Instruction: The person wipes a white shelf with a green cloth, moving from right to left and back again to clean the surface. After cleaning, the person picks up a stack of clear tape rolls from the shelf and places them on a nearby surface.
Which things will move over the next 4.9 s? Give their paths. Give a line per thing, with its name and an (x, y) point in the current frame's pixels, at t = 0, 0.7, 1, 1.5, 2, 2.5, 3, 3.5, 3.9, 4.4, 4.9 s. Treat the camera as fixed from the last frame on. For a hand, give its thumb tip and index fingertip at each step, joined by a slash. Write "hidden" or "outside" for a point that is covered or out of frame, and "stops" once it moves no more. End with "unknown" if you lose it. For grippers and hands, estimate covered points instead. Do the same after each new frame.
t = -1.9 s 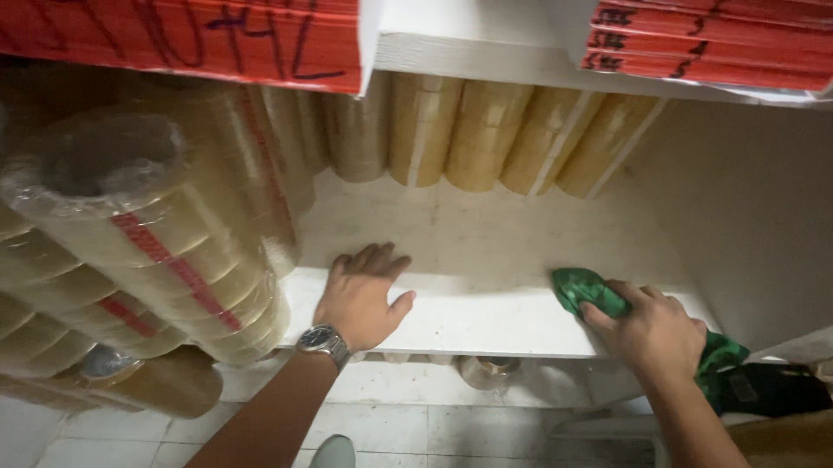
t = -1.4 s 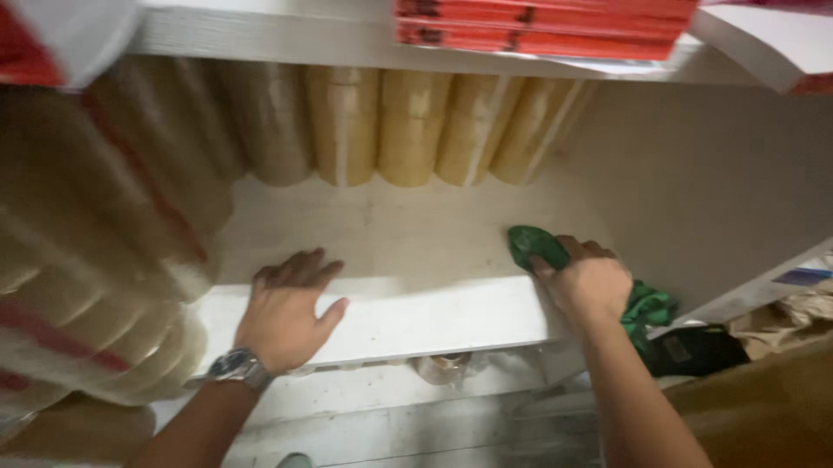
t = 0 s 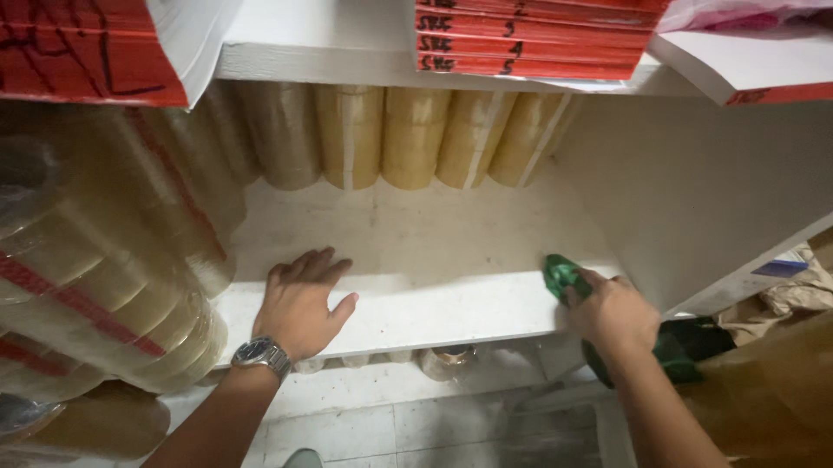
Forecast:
green cloth: (570, 282) (656, 297) (666, 307) (613, 293) (610, 268) (567, 243) (543, 297) (503, 296) (452, 266) (570, 252) (523, 311)
right hand: (575, 291)/(590, 281) (594, 266)/(599, 273) (605, 266)/(600, 287) (629, 306)/(632, 328) (622, 276)/(621, 295) (557, 226)/(582, 259) (473, 245)/(482, 241) (436, 248)/(441, 248) (452, 279)/(455, 252) (566, 254)/(585, 266) (451, 264)/(457, 253)

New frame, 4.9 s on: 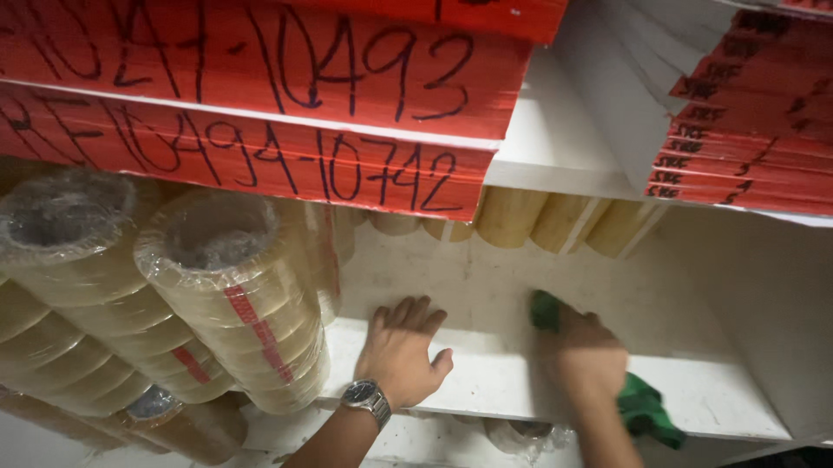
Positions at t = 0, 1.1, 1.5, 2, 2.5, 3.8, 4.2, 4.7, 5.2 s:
green cloth: (633, 396) (469, 325) (414, 316) (407, 304) (488, 304) (407, 259) (423, 312) (424, 295) (427, 257)
left hand: (448, 355)/(441, 319) (516, 398)/(496, 310) (418, 374)/(417, 331) (418, 336)/(401, 279) (524, 355)/(512, 314) (408, 289)/(408, 256) (421, 347)/(413, 335) (419, 330)/(427, 286) (426, 279)/(432, 240)
right hand: (552, 332)/(555, 320) (623, 344)/(625, 327) (618, 359)/(635, 336) (620, 361)/(635, 339) stops

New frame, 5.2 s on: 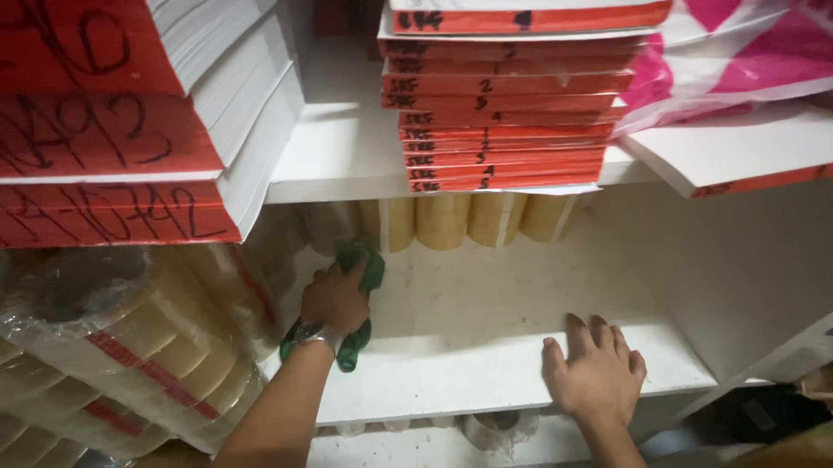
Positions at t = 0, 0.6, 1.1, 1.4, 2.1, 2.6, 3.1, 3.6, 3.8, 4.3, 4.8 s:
green cloth: (361, 273) (369, 328) (386, 318) (393, 290) (414, 322) (428, 363) (321, 409) (301, 406) (328, 402) (385, 395) (352, 382)
left hand: (362, 295)/(365, 256) (364, 364)/(375, 345) (379, 351)/(395, 314) (383, 323)/(396, 302) (408, 363)/(424, 326) (416, 420)/(419, 347) (332, 446)/(301, 421) unknown
right hand: (551, 343)/(567, 318) (548, 345)/(565, 319) (545, 344)/(565, 317) (547, 342)/(563, 317) (548, 344)/(566, 320) (434, 399)/(432, 353) (322, 421)/(338, 368) (310, 454)/(292, 385) (335, 445)/(323, 382) (390, 430)/(383, 369) (341, 428)/(328, 380)

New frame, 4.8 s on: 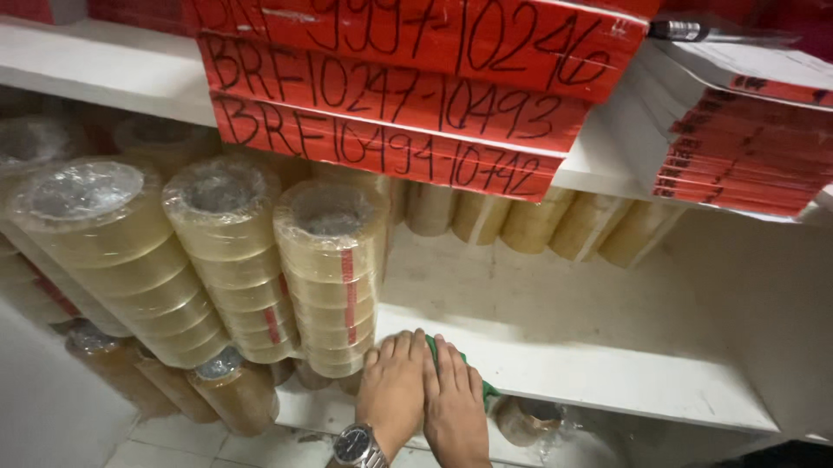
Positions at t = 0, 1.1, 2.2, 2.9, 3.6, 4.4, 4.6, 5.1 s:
green cloth: (445, 354) (545, 397) (525, 399) (623, 415) (693, 429) (663, 444) (645, 449) (547, 436)
left hand: (420, 368)/(420, 332) (424, 410)/(417, 345) (435, 407)/(449, 356) (442, 422)/(451, 356) (447, 426)/(453, 356) (455, 423)/(452, 355) stops
right hand: (429, 391)/(426, 347) (555, 423)/(547, 373) (553, 422)/(530, 369) (623, 435)/(633, 376) (715, 450)/(708, 384) (689, 458)/(697, 392) (671, 460)/(678, 392) (572, 446)/(573, 380)

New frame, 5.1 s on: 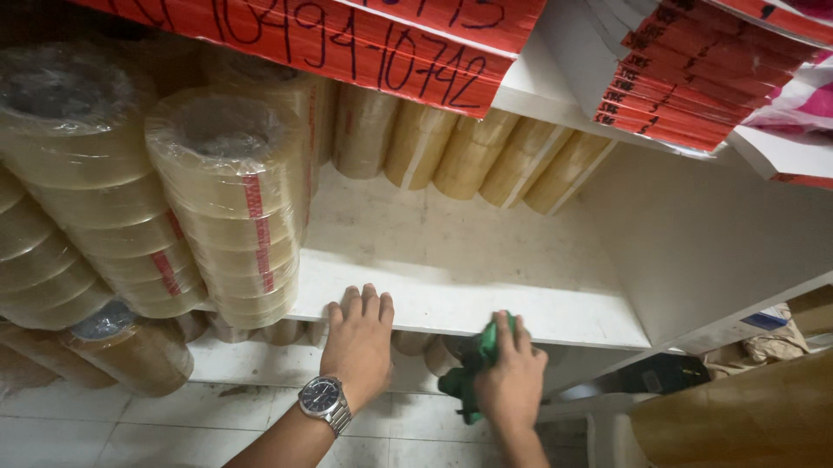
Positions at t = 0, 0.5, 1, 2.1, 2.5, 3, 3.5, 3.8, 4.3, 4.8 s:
green cloth: (475, 364) (507, 360) (581, 362) (504, 365) (496, 369) (497, 305) (440, 297) (405, 298) (397, 298) (385, 272)
left hand: (389, 359)/(386, 295) (384, 360)/(388, 296) (386, 359)/(389, 296) (386, 356)/(388, 296) (386, 347)/(388, 295) (386, 356)/(387, 296) (391, 321)/(391, 301) (396, 318)/(407, 282) (398, 323)/(416, 285) (413, 281)/(389, 258)
right hand: (496, 370)/(500, 313) (528, 367)/(523, 312) (598, 363)/(608, 319) (520, 363)/(542, 316) (494, 341)/(506, 310) (500, 292)/(512, 265) (434, 306)/(455, 273) (412, 293)/(425, 272) (479, 347)/(474, 347) (526, 385)/(522, 370)

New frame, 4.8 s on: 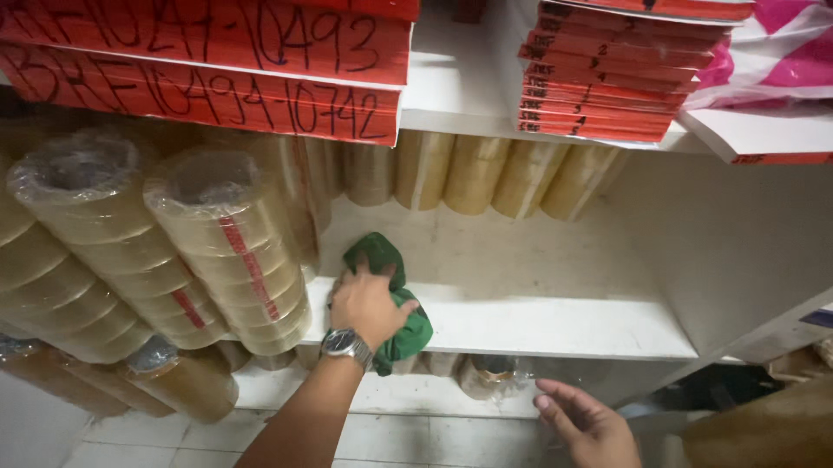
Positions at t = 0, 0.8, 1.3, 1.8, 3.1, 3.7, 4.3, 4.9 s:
green cloth: (388, 292) (375, 280) (384, 302) (375, 253) (420, 263) (449, 282) (502, 311) (493, 265)
left hand: (414, 300)/(393, 279) (374, 294)/(373, 294) (381, 308)/(385, 266) (369, 258)/(370, 231) (421, 271)/(426, 239) (449, 297)/(463, 261) (500, 323)/(517, 296) (490, 266)/(503, 243)
right hand: (541, 402)/(538, 387) (528, 401)/(523, 385) (544, 409)/(541, 394) (541, 405)/(538, 388) (542, 404)/(539, 387) (544, 396)/(541, 382) (556, 397)/(551, 381) (559, 403)/(556, 387)

